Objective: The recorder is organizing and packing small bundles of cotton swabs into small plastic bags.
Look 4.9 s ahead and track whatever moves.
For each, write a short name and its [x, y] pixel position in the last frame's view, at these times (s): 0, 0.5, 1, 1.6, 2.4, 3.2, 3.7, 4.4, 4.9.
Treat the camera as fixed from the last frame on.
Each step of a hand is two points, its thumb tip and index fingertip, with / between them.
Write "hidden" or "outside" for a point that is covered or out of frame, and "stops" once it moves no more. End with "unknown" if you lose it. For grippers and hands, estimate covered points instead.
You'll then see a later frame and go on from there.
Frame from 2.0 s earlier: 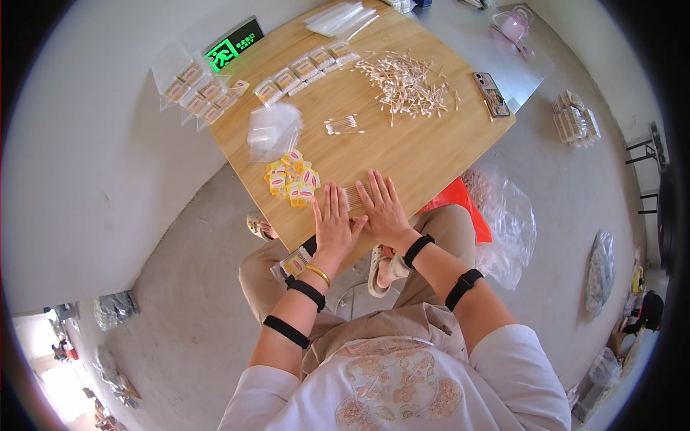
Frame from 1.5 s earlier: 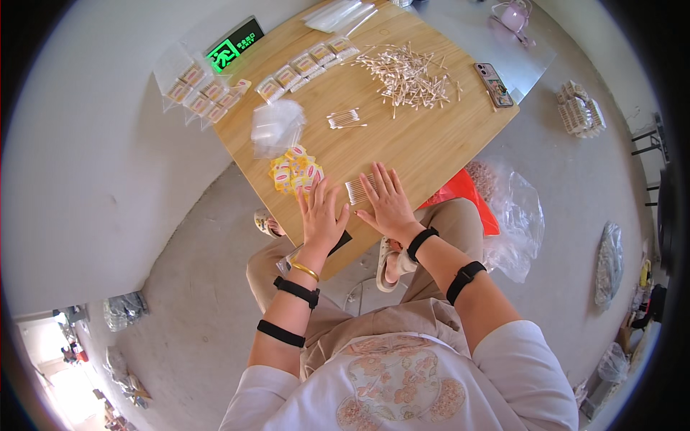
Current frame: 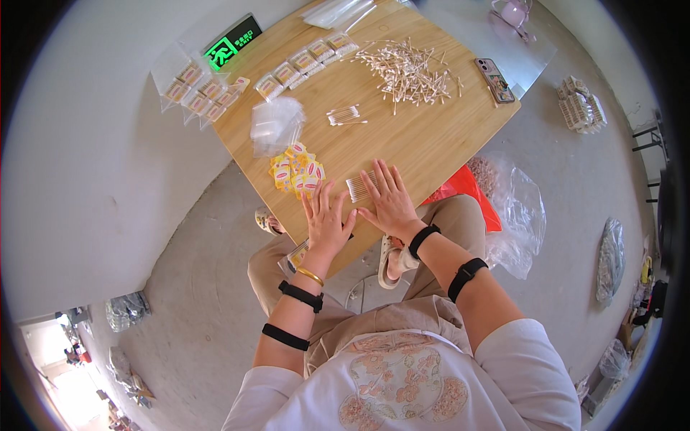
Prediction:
left hand: [353, 211]/[346, 192] [354, 213]/[345, 195] [355, 217]/[346, 198] [309, 227]/[290, 215] [288, 235]/[298, 243] [281, 245]/[295, 252] [289, 239]/[298, 247] [312, 196]/[299, 189] [377, 169]/[366, 150]

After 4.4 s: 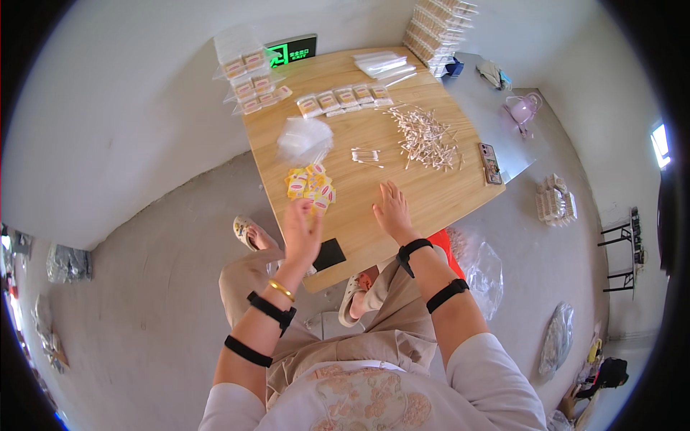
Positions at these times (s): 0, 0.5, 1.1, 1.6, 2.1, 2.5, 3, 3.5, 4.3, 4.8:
single cotton swab: hidden hidden hidden hidden hidden hidden hidden hidden [394, 168] [418, 231]
left hand: [320, 214]/[310, 204] [375, 210]/[372, 191] [371, 201]/[369, 181] [372, 200]/[369, 177] [372, 201]/[370, 180] [371, 201]/[369, 180] [369, 202]/[370, 179] [367, 201]/[369, 179] [365, 197]/[369, 180] [414, 232]/[412, 227]
right hand: [375, 207]/[382, 185] [380, 175]/[381, 170] [370, 170]/[371, 166] [367, 165]/[366, 163] [368, 161]/[367, 160] [370, 158]/[367, 158] [416, 154]/[413, 152] [401, 162]/[399, 158] [397, 172]/[394, 177] [430, 236]/[424, 233]

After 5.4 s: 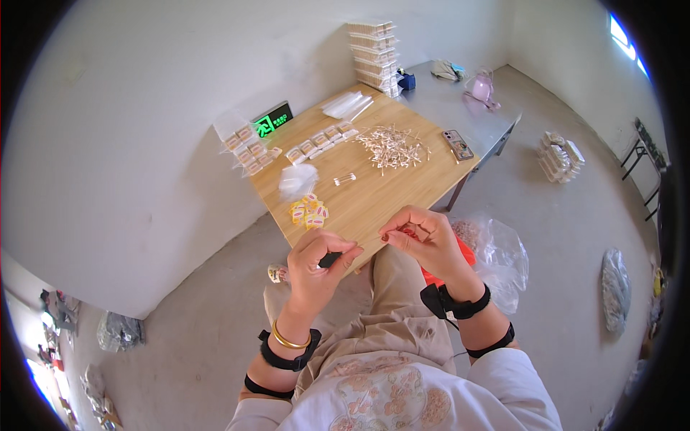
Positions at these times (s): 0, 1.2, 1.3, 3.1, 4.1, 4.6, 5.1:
single cotton swab: [370, 241] [392, 263] [406, 252] hidden hidden hidden hidden
single cotton swab: hidden hidden hidden hidden [372, 223] [366, 210] [358, 214]
single cotton swab: hidden hidden hidden hidden [363, 195] [382, 198] [359, 202]
left hand: [354, 250]/[347, 249] [360, 288]/[358, 266] [361, 292]/[358, 265] [356, 223]/[348, 212] [368, 222]/[349, 196] [358, 216]/[356, 200] [352, 222]/[350, 212]
right hand: [386, 240]/[381, 230] [417, 255]/[411, 250] [428, 247]/[423, 241] [386, 175]/[382, 170] [370, 199]/[374, 193] [385, 199]/[386, 198] [364, 202]/[363, 199]

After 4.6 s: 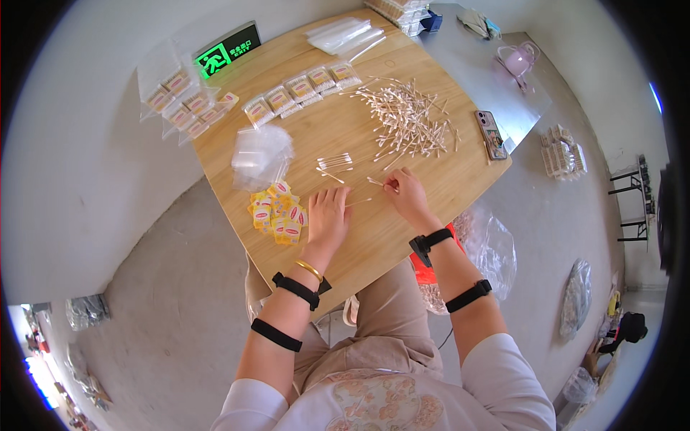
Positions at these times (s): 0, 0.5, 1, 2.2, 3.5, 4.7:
bundle of cotton swabs: [334, 163] [334, 163] [334, 163] [337, 162] [343, 181] [344, 195]
single cotton swab: [359, 201] [348, 208] [337, 205] [337, 205] hidden hidden
single cotton swab: [382, 184] [352, 191] [348, 191] [352, 192] hidden hidden
left hand: [348, 210]/[347, 189] [339, 221]/[338, 209] [352, 245]/[334, 213] [330, 182]/[330, 173] [353, 209]/[346, 178] [354, 217]/[340, 179]
right hand: [386, 187]/[387, 185] [358, 191]/[357, 187] [347, 203]/[347, 203] [363, 213]/[366, 205] [357, 208]/[359, 205] [378, 208]/[383, 206]

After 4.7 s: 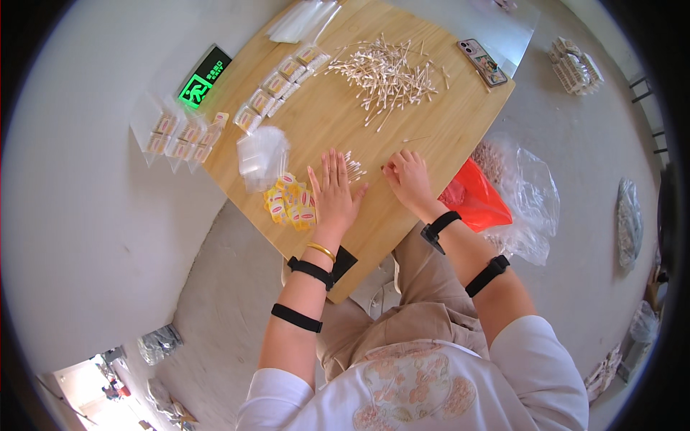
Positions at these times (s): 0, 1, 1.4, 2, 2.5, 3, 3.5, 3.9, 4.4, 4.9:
right hand: [386, 170]/[391, 167] [384, 167]/[388, 166] [382, 167]/[386, 165] [384, 166]/[390, 165] [351, 172]/[344, 145] [377, 184]/[376, 176] [370, 178]/[371, 174] [364, 175]/[363, 173] [362, 175]/[357, 177] [363, 172]/[356, 172]

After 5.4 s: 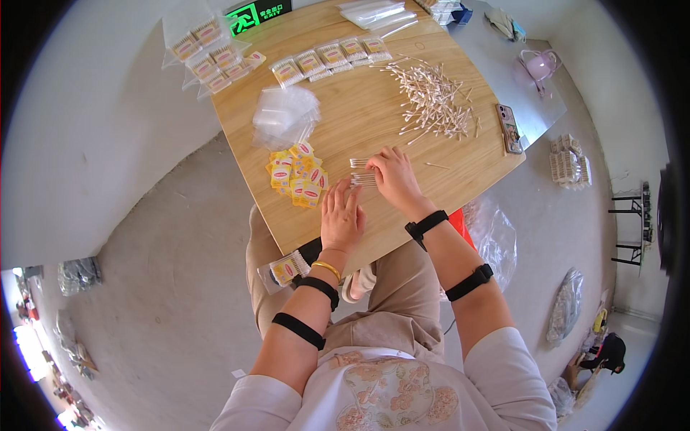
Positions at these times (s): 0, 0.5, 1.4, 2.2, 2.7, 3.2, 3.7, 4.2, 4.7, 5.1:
bundle of cotton swabs: [365, 172] [366, 174] [367, 174] [366, 172] [370, 172] [363, 174] [361, 172] [362, 174] [362, 176] [356, 204]
right hand: [376, 170]/[370, 169] [376, 167]/[368, 164] [382, 150]/[382, 149] [383, 160]/[379, 158] [390, 176]/[390, 158] [360, 195]/[377, 155] [355, 194]/[369, 158] [351, 194]/[367, 157] [352, 193]/[367, 157] [350, 222]/[360, 184]

